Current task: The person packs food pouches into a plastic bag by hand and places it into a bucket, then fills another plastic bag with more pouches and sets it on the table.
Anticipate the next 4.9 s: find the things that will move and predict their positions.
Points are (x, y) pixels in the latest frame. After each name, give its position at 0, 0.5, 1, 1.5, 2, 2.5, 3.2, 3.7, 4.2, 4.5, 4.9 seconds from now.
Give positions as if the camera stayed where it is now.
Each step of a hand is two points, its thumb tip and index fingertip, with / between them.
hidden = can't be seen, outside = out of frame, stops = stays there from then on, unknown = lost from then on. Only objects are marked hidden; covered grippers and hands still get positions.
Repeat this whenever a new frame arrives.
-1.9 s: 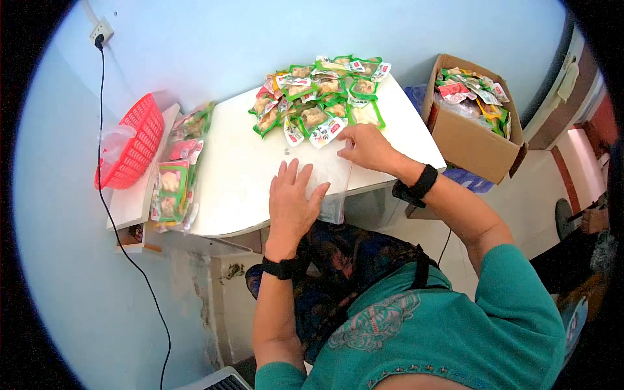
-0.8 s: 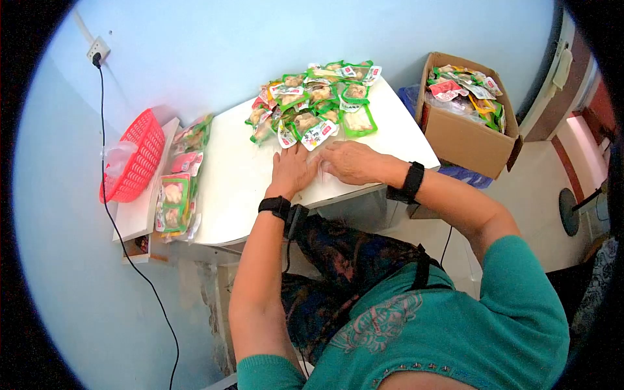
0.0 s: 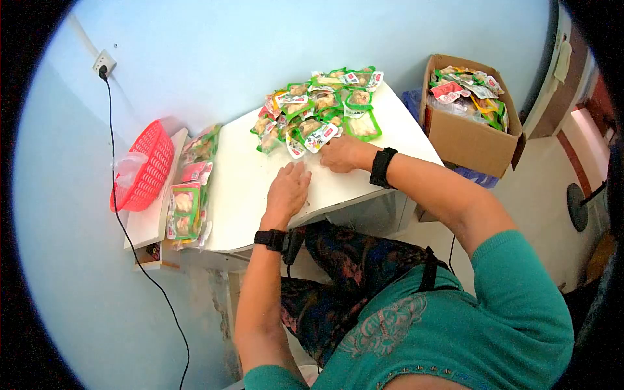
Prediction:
left hand: (307, 176)/(299, 165) (309, 162)/(301, 155) (308, 165)/(301, 151) (302, 176)/(291, 162) (303, 168)/(292, 153) (297, 168)/(290, 160) (279, 157)/(284, 136) (289, 163)/(290, 152) (300, 150)/(294, 138) (300, 157)/(298, 140) (279, 173)/(269, 155)
right hand: (329, 162)/(333, 159) (334, 183)/(330, 168) (320, 173)/(320, 151) (313, 167)/(322, 154) (322, 177)/(321, 149) (342, 208)/(333, 171) (351, 208)/(333, 172) (352, 207)/(333, 171) (354, 202)/(334, 170) (352, 208)/(335, 172) (352, 116)/(350, 101)

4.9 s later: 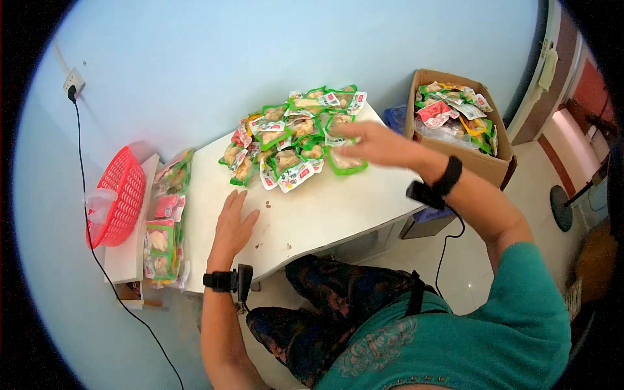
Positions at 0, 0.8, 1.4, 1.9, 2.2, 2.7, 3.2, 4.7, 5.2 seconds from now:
white bucket: hidden hidden hidden hidden hidden outside outside (239, 349) (241, 331)
left hand: (255, 213)/(244, 192) (228, 145)/(226, 150) (261, 139)/(249, 128) (244, 146)/(231, 132) (221, 238)/(206, 218) (267, 331)/(255, 320) outside (237, 315)/(234, 316) (238, 309)/(230, 308)
right hand: (335, 153)/(332, 133) (337, 89)/(351, 88) (317, 108)/(320, 91) (331, 97)/(346, 93) (358, 159)/(361, 129) (323, 275)/(277, 253) (281, 278)/(234, 279) (268, 268)/(244, 267) (269, 268)/(243, 267)

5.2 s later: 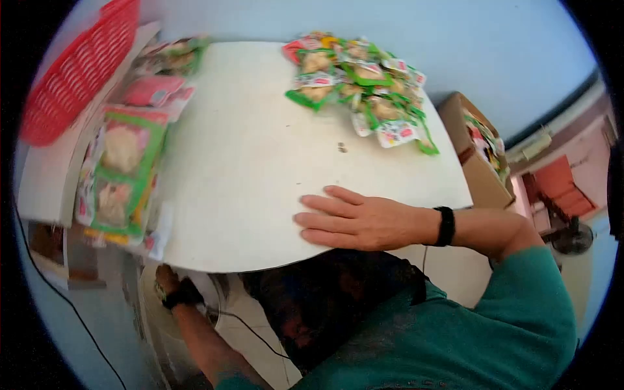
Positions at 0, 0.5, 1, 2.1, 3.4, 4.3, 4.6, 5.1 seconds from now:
white bucket: (180, 302) (181, 299) (171, 292) (244, 301) (218, 308) stops
left hand: (176, 272)/(166, 269) (226, 304)/(213, 301) (208, 304)/(197, 300) (272, 299)/(247, 290) (315, 186)/(299, 152) (317, 191)/(299, 150) (310, 210)/(302, 154) (312, 212)/(301, 157)
right hand: (344, 238)/(308, 231) (348, 241)/(318, 233) (351, 241)/(325, 233) (342, 240)/(342, 233) (453, 184)/(461, 158) (447, 183)/(452, 152) stops

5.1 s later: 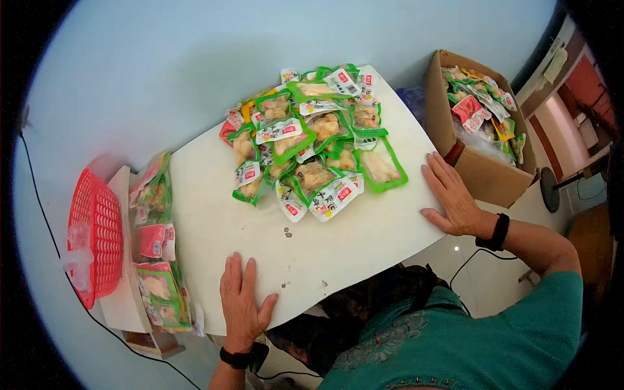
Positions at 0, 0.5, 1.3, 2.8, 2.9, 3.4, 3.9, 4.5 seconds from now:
left hand: (274, 296)/(251, 263) (274, 297)/(250, 265) (271, 296)/(250, 267) (258, 289)/(245, 267) stops
right hand: (426, 212)/(429, 167) (425, 211)/(427, 167) (425, 213)/(430, 172) (367, 109)/(363, 108) (354, 109)/(354, 105) (347, 108)/(349, 105) (347, 102)/(346, 103) (373, 67)/(374, 68)

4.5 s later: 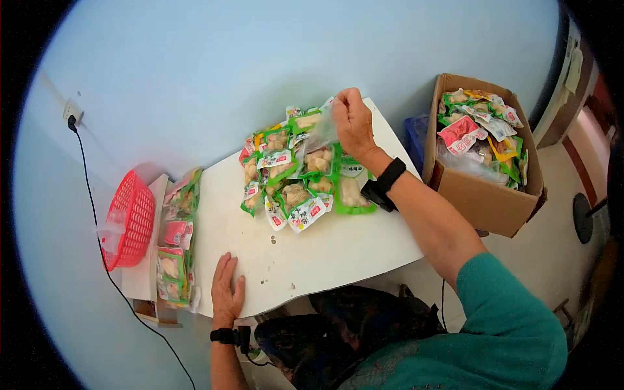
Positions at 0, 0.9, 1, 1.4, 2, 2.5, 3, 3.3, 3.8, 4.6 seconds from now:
clear plastic bag: (320, 132) (310, 185) (307, 179) (280, 172) (268, 175) (268, 154) (274, 167) (280, 176) (279, 178) (285, 184)
left hand: (240, 279)/(234, 260) (274, 193)/(276, 172) (279, 187)/(279, 168) (237, 179)/(239, 171) (218, 181)/(224, 176) (244, 182)/(254, 174) (235, 184)/(237, 180) (245, 192)/(246, 187) (248, 194)/(248, 191) (238, 186)/(240, 174)
right hand: (335, 101)/(339, 101) (331, 114)/(333, 118) (335, 109)/(336, 113) (323, 112)/(322, 117) (316, 140)/(314, 137) (319, 122)/(314, 116) (324, 114)/(315, 126) (322, 119)/(319, 129) (335, 115)/(330, 118) (330, 113)/(324, 117)

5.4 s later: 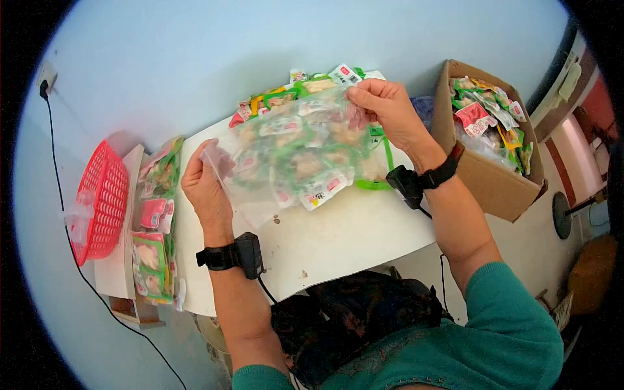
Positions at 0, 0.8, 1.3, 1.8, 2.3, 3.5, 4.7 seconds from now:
clear plastic bag: (288, 154) (278, 119) (286, 111) (270, 109) (269, 115) (236, 269) (244, 274)
green food pouch with white label: (316, 177) (316, 177) (316, 177) (316, 177) (316, 177) (316, 177) (358, 193)
left hand: (208, 152)/(214, 139) (198, 148)/(201, 135) (232, 149)/(237, 142) (206, 146)/(214, 139) (206, 147)/(209, 138) (263, 252)/(254, 247) (274, 273)/(270, 269)
right hand: (351, 90)/(345, 95) (349, 94)/(346, 98) (357, 79)/(351, 84) (343, 96)/(343, 91) (345, 94)/(341, 88) (329, 162)/(328, 153) (394, 181)/(375, 187)

